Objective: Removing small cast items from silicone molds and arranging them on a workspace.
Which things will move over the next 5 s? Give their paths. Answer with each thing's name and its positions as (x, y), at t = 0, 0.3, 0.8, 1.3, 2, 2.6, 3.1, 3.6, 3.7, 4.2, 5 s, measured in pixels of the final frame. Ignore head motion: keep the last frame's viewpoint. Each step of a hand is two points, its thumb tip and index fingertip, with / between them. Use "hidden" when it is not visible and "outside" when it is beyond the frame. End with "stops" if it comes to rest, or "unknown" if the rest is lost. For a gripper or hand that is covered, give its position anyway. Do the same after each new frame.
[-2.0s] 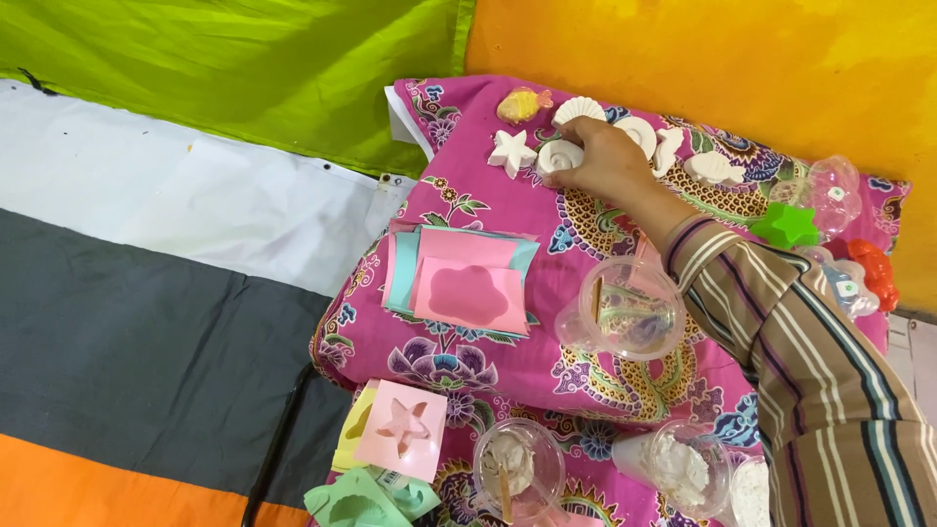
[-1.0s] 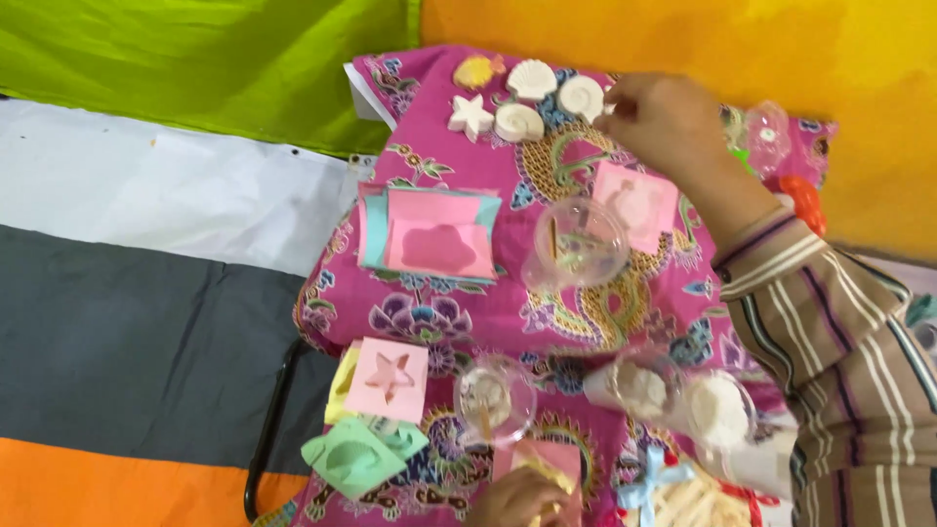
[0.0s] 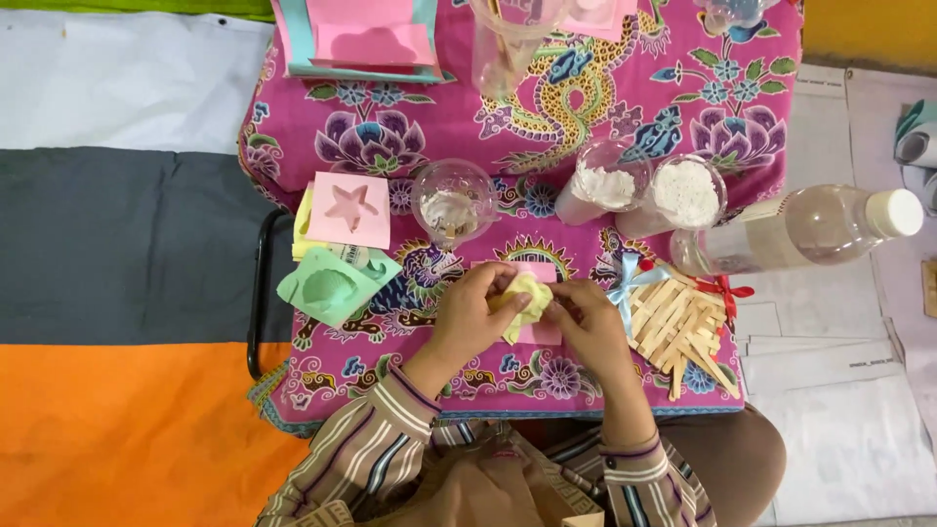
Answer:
yellow spiral shell mold: (524, 303) (540, 311) (536, 320) (539, 305) (549, 325) (512, 348) (492, 350) (470, 351) (455, 351) (324, 247) (327, 202)
yellow dolphin mold: (302, 220) (302, 220) (302, 220) (302, 220) (302, 220) (303, 219) (304, 214) (301, 186) (298, 184) (193, 179) (354, 311)
left hand: (526, 300)/(513, 275) (536, 308)/(542, 283) (547, 330)/(532, 297) (534, 319)/(520, 289) (515, 290)/(502, 290) (290, 204)/(287, 209) (299, 199)/(301, 191) (267, 176)/(266, 166) (259, 176)/(258, 166) (144, 197)/(134, 188) (311, 303)/(311, 300)
right hand: (548, 305)/(548, 287) (566, 330)/(570, 288) (545, 318)/(557, 294) (546, 301)/(569, 285) (569, 315)/(578, 296) (537, 331)/(534, 303) (518, 330)/(516, 298) (499, 333)/(498, 294) (485, 333)/(480, 294) (363, 270)/(363, 243) (430, 300)/(412, 283)

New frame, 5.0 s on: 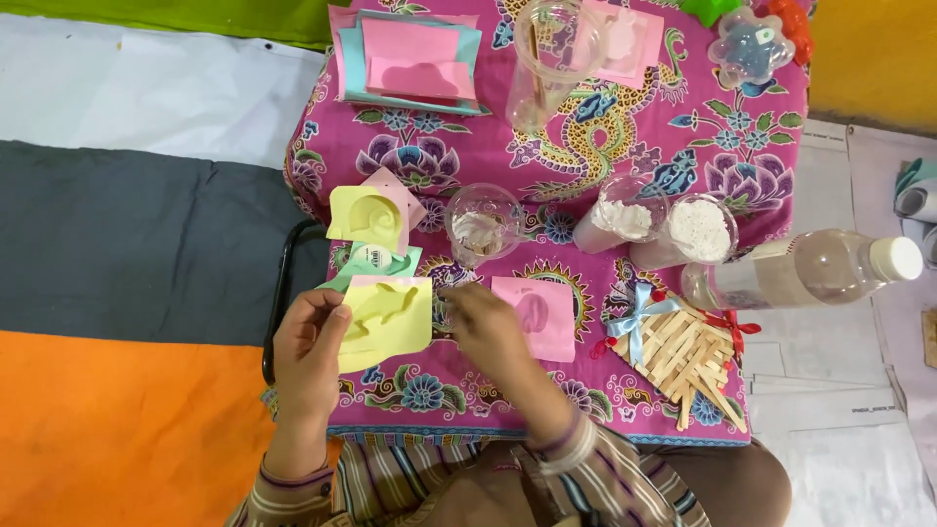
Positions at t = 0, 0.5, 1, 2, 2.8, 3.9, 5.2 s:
yellow dolphin mold: (384, 319) (481, 349) (524, 333) (528, 323) stops
pink mold with oval cavity: (536, 316) (544, 318) (403, 34) (417, 70) stops
clear plastic mixing cup with plaster residue: (483, 224) (483, 224) (483, 224) (479, 225) (433, 223) (485, 218) (519, 245)
left hand: (343, 309)/(343, 306) (454, 336)/(458, 333) (499, 325)/(506, 323) (521, 250)/(417, 208) (476, 245)/(348, 224) (529, 246)/(436, 187) (545, 273)/(479, 207)
right hand: (451, 315)/(435, 297) (564, 327)/(576, 301) (439, 56)/(435, 46) (601, 259)/(602, 238) (640, 320)/(632, 346) (659, 244)/(688, 226) (679, 220)/(659, 220)

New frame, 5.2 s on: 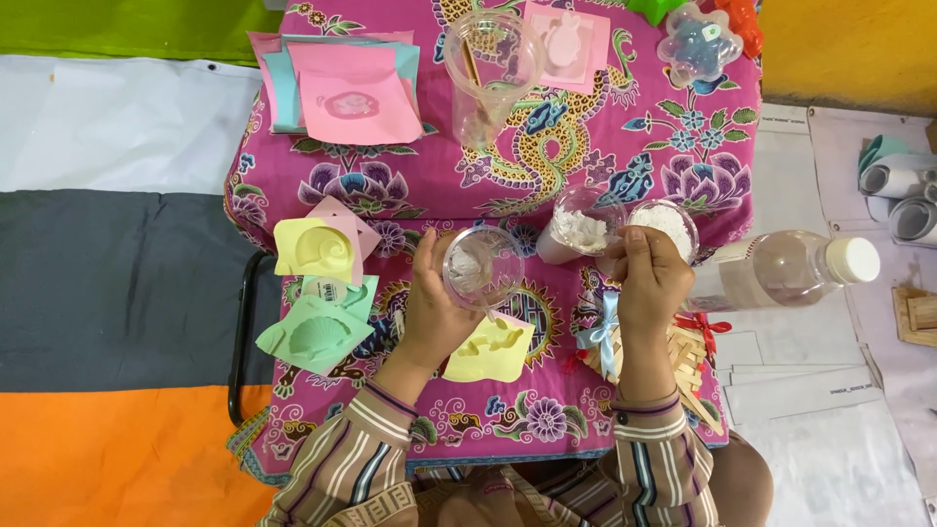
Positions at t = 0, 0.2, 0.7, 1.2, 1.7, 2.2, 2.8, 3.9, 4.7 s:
clear plastic mixing cup with plaster residue: (480, 266) (483, 266) (490, 266) (511, 261) (512, 263) (514, 267) (513, 268) (524, 265) (521, 264)
clear plastic spoon: (602, 239) (602, 240) (604, 243) (612, 241) (623, 239) (561, 274) (584, 280) (607, 238) (619, 243)
left hand: (506, 295)/(430, 234) (507, 295)/(433, 234) (513, 293)/(441, 230) (540, 291)/(467, 220) (528, 294)/(461, 224) (528, 296)/(467, 225) (526, 299)/(463, 224) (541, 299)/(480, 221) (540, 297)/(475, 218)
right hand: (638, 231)/(619, 232) (643, 233)/(627, 234) (655, 248)/(639, 245) (676, 256)/(659, 251) (701, 264)/(684, 257) (624, 287)/(605, 283) (639, 301)/(618, 305) (641, 233)/(625, 227) (699, 263)/(684, 254)

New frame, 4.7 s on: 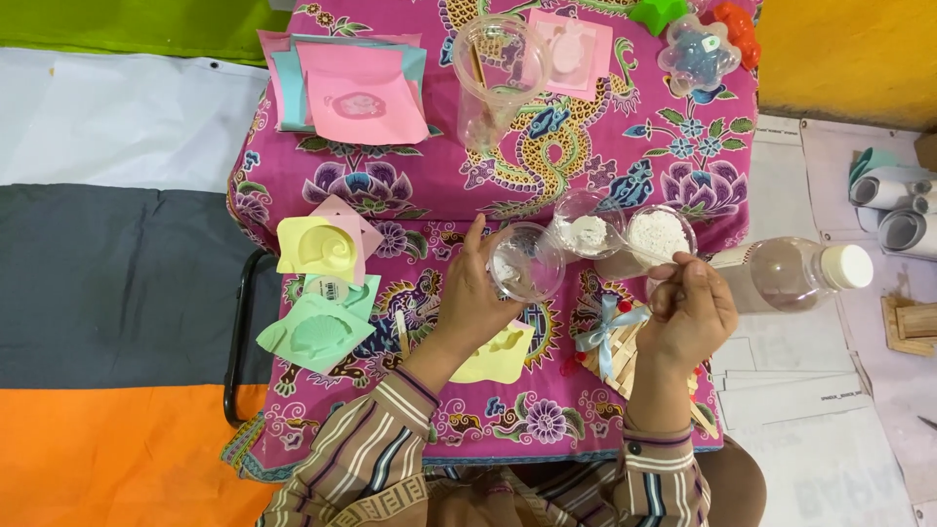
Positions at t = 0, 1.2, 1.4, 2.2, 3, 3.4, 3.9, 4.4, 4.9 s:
clear plastic mixing cup with plaster residue: (524, 263) (527, 265) (527, 265) (525, 265) (525, 264) (521, 263) (519, 262) (511, 263) (489, 259)
clear plastic spoon: (621, 244) (597, 234) (596, 237) (605, 249) (605, 246) (617, 245) (573, 267) (613, 256) hidden
left hand: (542, 296)/(480, 216) (543, 302)/(485, 220) (543, 301)/(484, 219) (539, 295)/(484, 218) (540, 295)/(484, 216) (535, 295)/(478, 217) (540, 297)/(478, 216) (532, 296)/(465, 218) (511, 297)/(435, 213)
right hand: (699, 265)/(684, 257) (613, 232)/(613, 235) (613, 235)/(607, 239) (655, 246)/(639, 247) (650, 247)/(636, 243) (688, 258)/(673, 253) (640, 287)/(616, 290) (662, 278)/(648, 273) (748, 327)/(831, 355)

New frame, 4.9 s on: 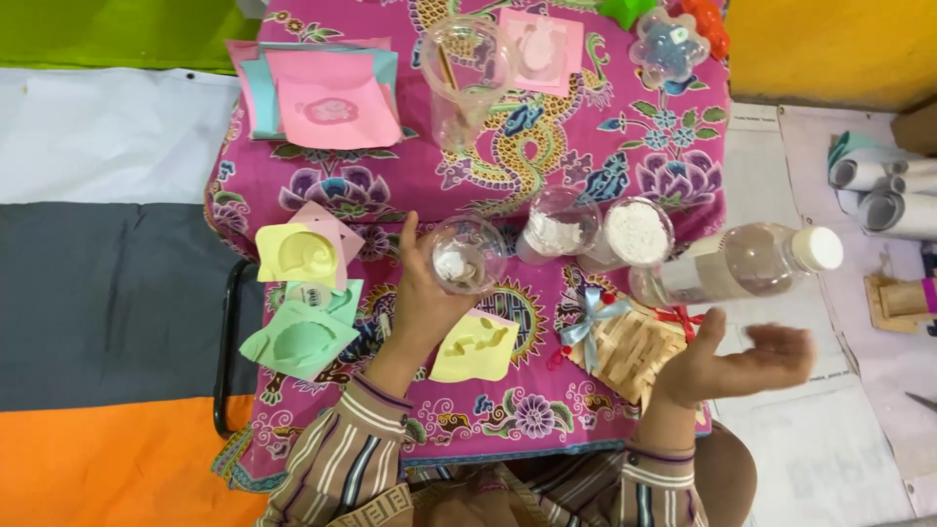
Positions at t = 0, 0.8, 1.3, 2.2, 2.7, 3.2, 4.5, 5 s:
clear plastic water bottle: (731, 266) (770, 288) (628, 402) (594, 372) (581, 347) (566, 333) (560, 315) (558, 317)
white bottle cap: (817, 249) (817, 249) (646, 345) (598, 321) (580, 294) (436, 251) (396, 276) (398, 275)
left hand: (492, 293)/(413, 213) (468, 345)/(354, 290) (632, 391)/(681, 312) (648, 424)/(670, 303) (589, 362)/(602, 287) (447, 282)/(428, 229) (368, 277)/(354, 250) (368, 276)/(353, 251)
right hand: (724, 311)/(804, 335) (717, 276)/(841, 290) (618, 432)/(622, 320) (546, 403)/(607, 288) (557, 402)/(596, 293) (550, 376)/(586, 274) (557, 361)/(578, 271) (558, 362)/(570, 268)

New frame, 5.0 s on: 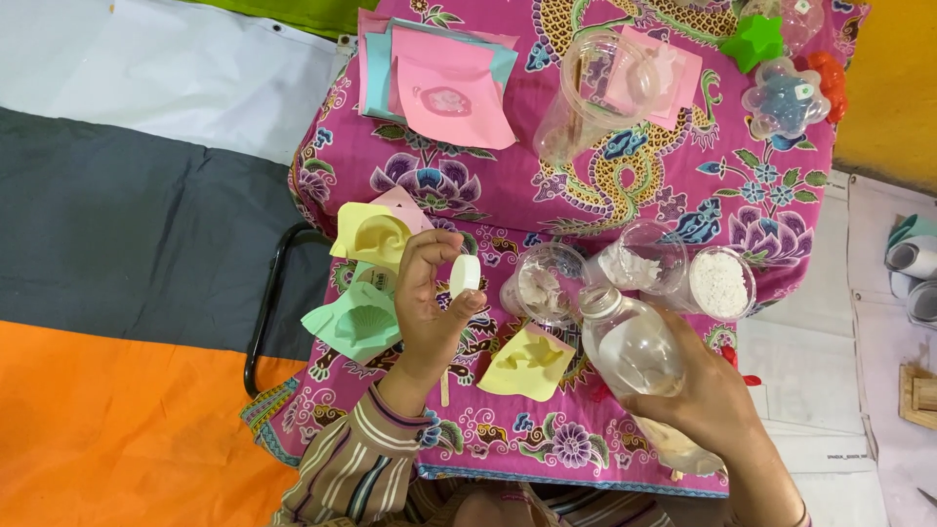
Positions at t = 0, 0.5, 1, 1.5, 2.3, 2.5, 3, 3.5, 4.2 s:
clear plastic water bottle: (644, 360) (643, 360) (641, 359) (640, 356) (644, 422) (650, 465) outside (889, 378) (819, 324)
white bottle cap: (466, 277) (466, 276) (466, 276) (469, 275) (597, 366) (615, 416) outside outside outside
left hand: (479, 286)/(461, 254) (480, 285)/(461, 254) (479, 284)/(461, 252) (482, 285)/(463, 253) (671, 455)/(629, 374) outside/(699, 442) outside (571, 353)/(503, 224) (572, 340)/(516, 227)
right hand: (625, 402)/(651, 308) (629, 402)/(652, 309) (627, 403)/(648, 309) (622, 402)/(654, 311) (608, 460)/(676, 372) (639, 525)/(655, 399) outside/(769, 478) (827, 371)/outside (763, 321)/(885, 319)

